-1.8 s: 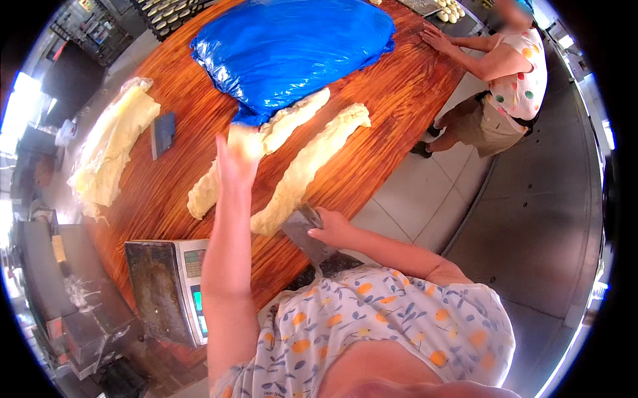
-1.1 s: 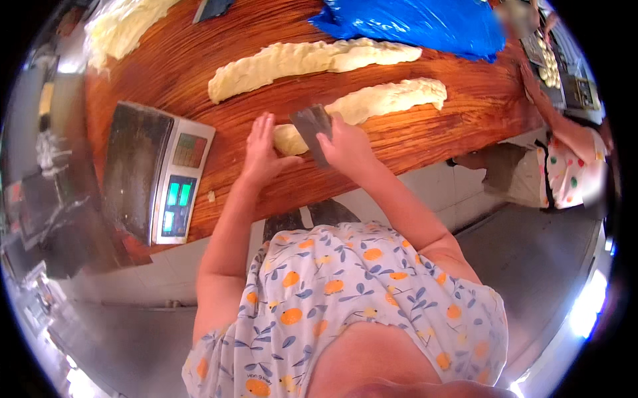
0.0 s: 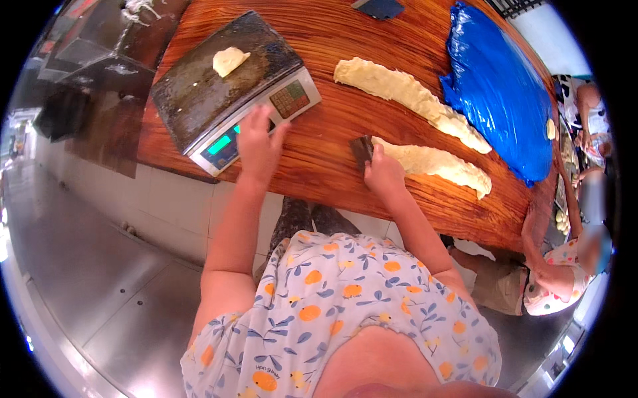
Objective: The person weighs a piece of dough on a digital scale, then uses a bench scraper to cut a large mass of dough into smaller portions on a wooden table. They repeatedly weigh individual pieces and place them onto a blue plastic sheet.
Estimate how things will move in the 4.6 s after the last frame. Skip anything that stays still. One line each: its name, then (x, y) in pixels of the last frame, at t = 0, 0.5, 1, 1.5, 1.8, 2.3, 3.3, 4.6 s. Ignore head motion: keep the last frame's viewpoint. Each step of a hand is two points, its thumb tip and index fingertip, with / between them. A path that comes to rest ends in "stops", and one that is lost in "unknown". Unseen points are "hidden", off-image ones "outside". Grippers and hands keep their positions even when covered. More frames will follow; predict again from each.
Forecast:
metal bench scraper: (362, 152) (313, 153) (313, 149) (361, 100) (335, 55) (352, 158) (326, 147) (349, 158)
left hand: (285, 125)/(266, 105) (292, 164)/(292, 157) (228, 81)/(227, 79) (280, 79)/(280, 72) (340, 116)/(335, 98) (324, 152)/(326, 137) (268, 99)/(263, 97) (266, 89)/(251, 70)
right hand: (367, 163)/(376, 152) (322, 157)/(328, 141) (320, 154)/(327, 138) (365, 106)/(376, 96) (346, 68)/(351, 62) (357, 157)/(365, 144) (334, 154)/(341, 144) (350, 160)/(360, 148)

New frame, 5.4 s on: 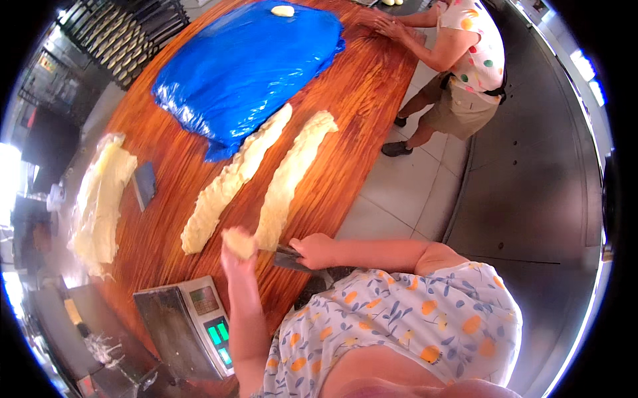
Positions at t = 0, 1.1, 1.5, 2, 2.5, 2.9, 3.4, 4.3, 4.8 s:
metal bench scraper: (290, 259) (268, 223) (268, 223) (268, 232) (262, 249) (258, 270) (198, 238) (245, 271) (245, 271)
dough portion: (238, 242) (277, 40) hidden hidden hidden hidden hidden hidden hidden
dough portion: hidden hidden (276, 233) (205, 294) (176, 323) stops
left hand: (219, 232)/(225, 229) (284, 245)/(248, 238) (284, 236)/(262, 230) (211, 288)/(195, 296) (256, 285)/(248, 281) (253, 292)/(248, 290) (235, 286)/(232, 284) (250, 278)/(244, 276) (179, 322)/(175, 323)
right hand: (299, 261)/(297, 248) (276, 224)/(276, 211) (277, 223)/(275, 212) (279, 230)/(275, 221) (270, 245)/(264, 238) (263, 265)/(255, 257) (201, 237)/(196, 225) (251, 265)/(245, 256) (254, 266)/(246, 258)

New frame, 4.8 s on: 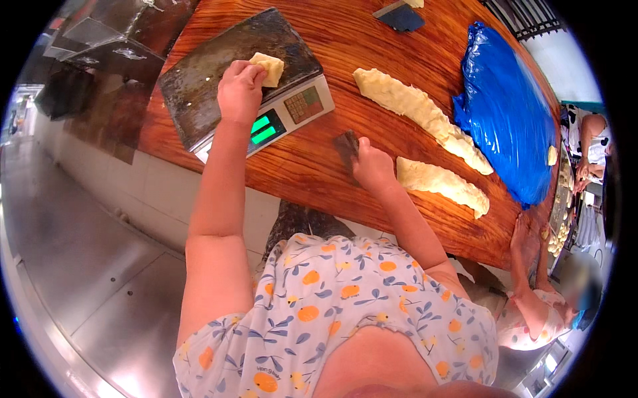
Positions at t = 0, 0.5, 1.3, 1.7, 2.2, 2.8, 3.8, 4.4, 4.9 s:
metal bench scraper: (346, 148) (359, 169) (364, 172) (393, 217) (416, 225) (427, 175) (414, 173) (367, 168) (362, 168)
dough portion: (267, 69) (267, 69) (272, 57) (484, 168) hidden hidden hidden hidden hidden
dough portion: hidden hidden hidden hidden hidden (400, 174) (268, 65) (272, 65) (277, 65)
left hand: (263, 74)/(260, 68) (321, 168)/(323, 159) (270, 37)/(287, 46) (488, 137)/(489, 152) (438, 137)/(436, 130) (402, 189)/(412, 158) (304, 78)/(272, 59) (334, 151)/(338, 146) (272, 63)/(271, 59)
right hand: (355, 158)/(363, 148) (365, 175)/(374, 166) (372, 188)/(379, 181) (391, 228)/(401, 226) (417, 229)/(429, 230) (427, 184)/(436, 185) (417, 186)/(423, 180) (373, 171)/(383, 162) (368, 170)/(379, 160)

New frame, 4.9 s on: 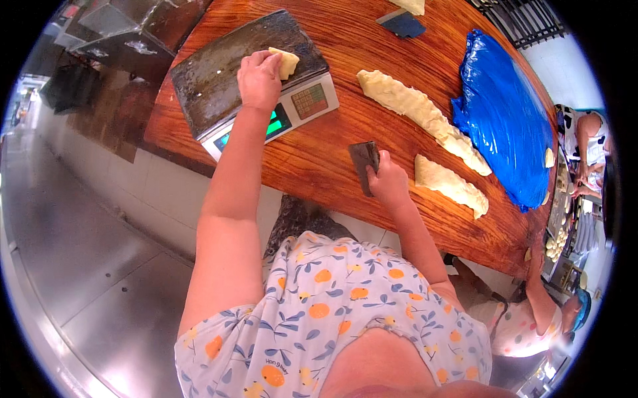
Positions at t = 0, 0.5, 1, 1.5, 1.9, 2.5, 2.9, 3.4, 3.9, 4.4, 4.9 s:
metal bench scraper: (364, 164) (380, 169) (384, 175) (384, 167) (381, 161) (398, 217) (432, 232) (448, 194) (431, 165) (414, 180) (391, 171)
dough portion: (284, 63) (280, 64) (281, 65) (277, 66) (386, 94) (488, 148) (559, 202) hidden hidden hidden hidden
dough portion: hidden hidden hidden hidden hidden hidden hidden hidden (415, 180) (356, 124) (280, 63)
left hand: (280, 60)/(278, 56) (318, 108)/(316, 92) (279, 65)/(274, 61) (338, 135)/(337, 128) (294, 72)/(291, 52) (494, 124)/(498, 143) (461, 186)/(472, 168) (410, 191)/(424, 156) (412, 190)/(426, 168) (363, 131)/(360, 109) (346, 152)/(350, 139)
right hand: (370, 167)/(380, 157) (383, 173)/(395, 163) (389, 178)/(401, 170) (388, 170)/(397, 161) (386, 173)/(397, 166) (398, 225)/(409, 222) (436, 236)/(440, 234) (451, 199)/(456, 201) (432, 178)/(438, 177) (416, 188)/(424, 185) (394, 175)/(404, 167)

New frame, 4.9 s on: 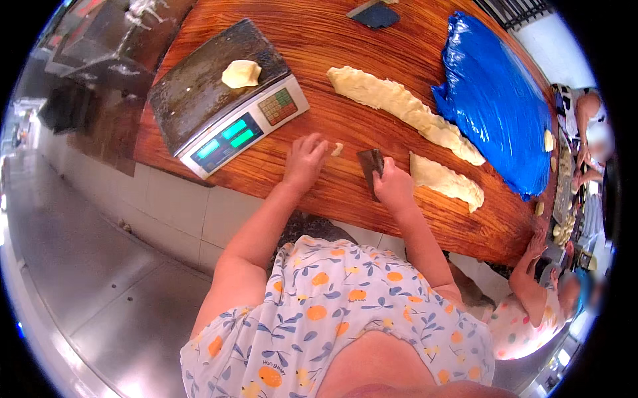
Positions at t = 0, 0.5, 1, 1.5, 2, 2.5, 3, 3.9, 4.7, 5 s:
metal bench scraper: (371, 169) (342, 165) (336, 160) (261, 88) (228, 73) (348, 181) (360, 184) (417, 239) (467, 201) (463, 195)
shorter dough strip: (448, 181) (448, 181) (448, 181) (448, 181) (448, 181) (448, 181) (448, 181) (461, 188) (431, 183) (416, 178)
dough portion: (241, 74) (241, 74) (241, 74) (245, 73) (246, 74) (248, 76) (242, 49) (554, 150) hidden hidden
left hand: (322, 153)/(325, 140) (308, 169)/(312, 161) (302, 154)/(305, 147) (234, 82)/(230, 73) (237, 91)/(234, 87) (280, 158)/(285, 148) (251, 46)/(248, 42) (439, 180)/(451, 150) (383, 174)/(405, 153) (335, 182)/(348, 142)
right hand: (374, 172)/(385, 164) (347, 167)/(356, 158) (339, 159)/(349, 147) (268, 89)/(280, 73) (248, 82)/(250, 74) (351, 177)/(358, 165) (364, 190)/(375, 181) (422, 241)/(424, 238) (477, 195)/(471, 192) (468, 191)/(461, 190)

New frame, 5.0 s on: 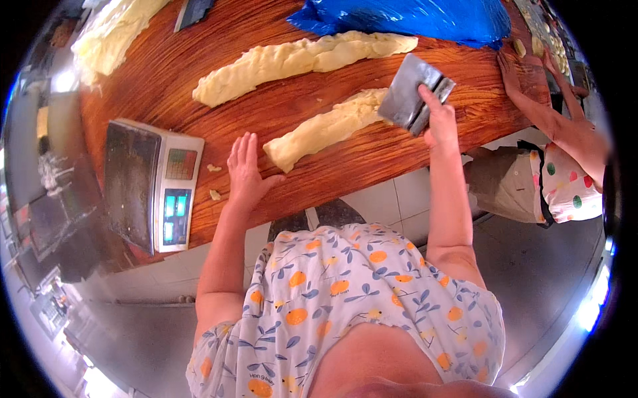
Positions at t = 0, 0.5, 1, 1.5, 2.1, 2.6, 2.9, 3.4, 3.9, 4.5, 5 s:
metal bench scraper: (415, 95) (298, 138) (270, 126) (280, 144) stops
dough portion: hidden (285, 156) (278, 160) (121, 176) (121, 176) (121, 176) (121, 176) (121, 176) (121, 176) (135, 146) (142, 146)
small dough scrap: (213, 167) (213, 167) (213, 167) (213, 167) (213, 167) (221, 174) (158, 162) hidden hidden hidden hidden
left hand: (279, 175)/(258, 137) (298, 163)/(283, 137) (292, 160)/(279, 140) (196, 170)/(161, 162) (228, 202)/(225, 189) (226, 173)/(224, 169) (163, 156)/(159, 158) (204, 151)/(192, 139) (232, 172)/(232, 164) (135, 155)/(124, 148) (254, 175)/(242, 162)
right hand: (416, 87)/(410, 89) (305, 140)/(314, 129) (284, 136)/(289, 128) (292, 152)/(292, 138) (295, 149)/(297, 135) (295, 148)/(298, 135) (295, 147)/(301, 136) (293, 147)/(297, 133) (285, 146)/(289, 133) stops

